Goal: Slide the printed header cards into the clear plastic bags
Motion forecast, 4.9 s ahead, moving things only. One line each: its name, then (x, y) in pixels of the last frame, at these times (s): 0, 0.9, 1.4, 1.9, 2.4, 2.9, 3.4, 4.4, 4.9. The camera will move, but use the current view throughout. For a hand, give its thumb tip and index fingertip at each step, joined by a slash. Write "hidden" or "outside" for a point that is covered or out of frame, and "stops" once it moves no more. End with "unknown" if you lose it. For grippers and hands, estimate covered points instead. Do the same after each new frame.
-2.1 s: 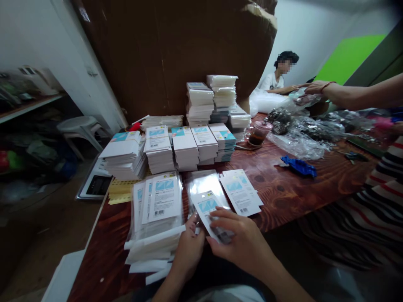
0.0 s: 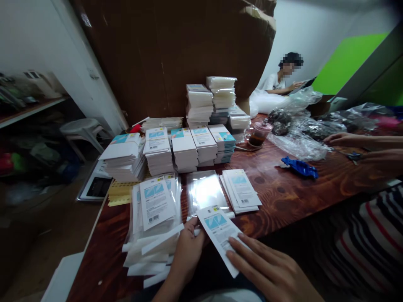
printed header card: (224, 237) (161, 203) stops
clear plastic bag: (207, 197) (163, 210) stops
printed header card: (241, 188) (241, 188) (241, 188) (241, 188) (241, 188) (232, 187) (238, 190) (230, 196) (238, 192)
right hand: (255, 280)/(227, 260) (181, 222)/(170, 209) (249, 209)/(241, 188) (248, 206)/(241, 192) (244, 208)/(238, 195) (230, 197)/(234, 191) (250, 197)/(248, 191) (238, 210)/(232, 204) (238, 205)/(240, 199)

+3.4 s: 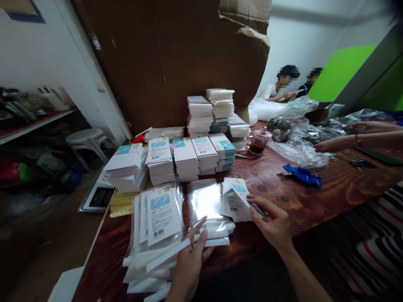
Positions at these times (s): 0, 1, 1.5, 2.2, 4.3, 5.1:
printed header card: (239, 200) (232, 206) (240, 202) (239, 193) (165, 212) (165, 212)
printed header card: hidden hidden hidden hidden (239, 201) (230, 238)
left hand: (206, 230)/(204, 220) (206, 231)/(206, 220) (207, 231)/(205, 220) (207, 232)/(202, 218) (214, 235)/(206, 224) (207, 231)/(197, 216)
right hand: (252, 207)/(250, 201) (241, 221)/(235, 214) (241, 215)/(242, 209) (241, 201)/(240, 200) (247, 229)/(230, 197) (260, 280)/(235, 255)

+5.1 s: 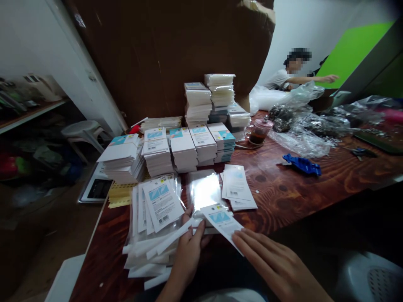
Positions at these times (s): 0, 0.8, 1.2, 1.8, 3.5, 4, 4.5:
printed header card: (227, 226) (217, 233) (222, 244) (220, 227) (163, 204) stops
clear plastic bag: (207, 195) (204, 196) (205, 196) (206, 196) (165, 211) stops
left hand: (204, 220)/(195, 206) (205, 222)/(202, 210) (203, 223)/(202, 210) (203, 219)/(196, 205) (212, 224)/(206, 225) (213, 226)/(208, 226) (207, 222)/(191, 204)
right hand: (256, 265)/(231, 243) (256, 275)/(234, 254) (259, 291)/(240, 261) (239, 266)/(217, 244) unknown

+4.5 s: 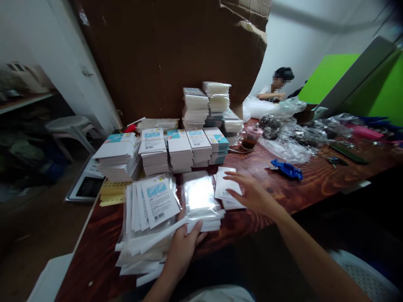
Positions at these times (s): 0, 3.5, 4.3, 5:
printed header card: hidden (231, 182) (227, 182) (217, 228)
left hand: (201, 219)/(186, 203) (204, 211)/(201, 206) (202, 216)/(199, 209) (207, 219)/(204, 209)

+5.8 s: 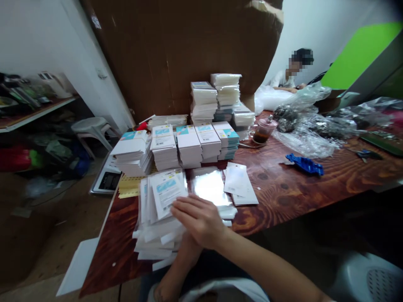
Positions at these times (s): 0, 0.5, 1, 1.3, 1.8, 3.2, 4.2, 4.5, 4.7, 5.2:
printed header card: (236, 179) (237, 179) (224, 222) (215, 208) (204, 174) (173, 192) stops
clear plastic bag: (210, 190) (210, 190) (210, 190) (211, 194) (206, 176) (174, 199) stops
printed header card: hidden hidden (241, 184) (241, 184) (241, 184) (238, 184) (233, 181) (231, 182) (239, 180) (226, 223)
left hand: (218, 206)/(221, 206) (215, 211)/(203, 197) (212, 213)/(206, 203) (214, 216)/(212, 204) (210, 209)/(212, 212) (209, 211)/(208, 201) stops
right hand: (182, 216)/(170, 216) (232, 190)/(233, 179) (253, 259)/(231, 245) (231, 237)/(211, 222) (216, 197)/(201, 184) (247, 212)/(244, 193) (241, 200)/(239, 182) (236, 197)/(235, 184) (244, 186)/(241, 180) (250, 255)/(235, 249)

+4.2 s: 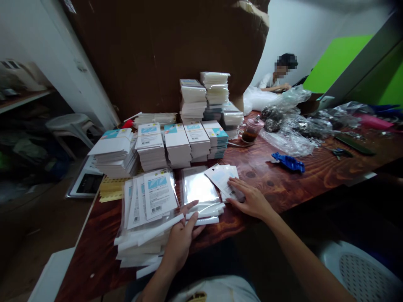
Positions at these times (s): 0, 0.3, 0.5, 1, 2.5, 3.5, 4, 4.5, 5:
printed header card: (223, 180) (220, 181) (229, 180) (214, 224) (148, 197) (148, 197) (148, 197) hidden hidden
clear plastic bag: (201, 193) (201, 193) (201, 193) (197, 190) (149, 205) (149, 205) (149, 205) hidden hidden
printed header card: hidden hidden hidden (229, 183) (228, 180) (207, 218) (203, 188) (155, 196) (155, 196)
clear plastic bag: hidden hidden hidden hidden (202, 193) (200, 192) (198, 193) (158, 204) (158, 204)
right hand: (230, 200)/(228, 181) (225, 197)/(225, 184) (233, 185)/(230, 179) (237, 254)/(221, 250) (231, 192)/(226, 184) (226, 260)/(202, 235) (207, 201)/(192, 185) (183, 202)/(175, 189) (227, 196)/(224, 184)

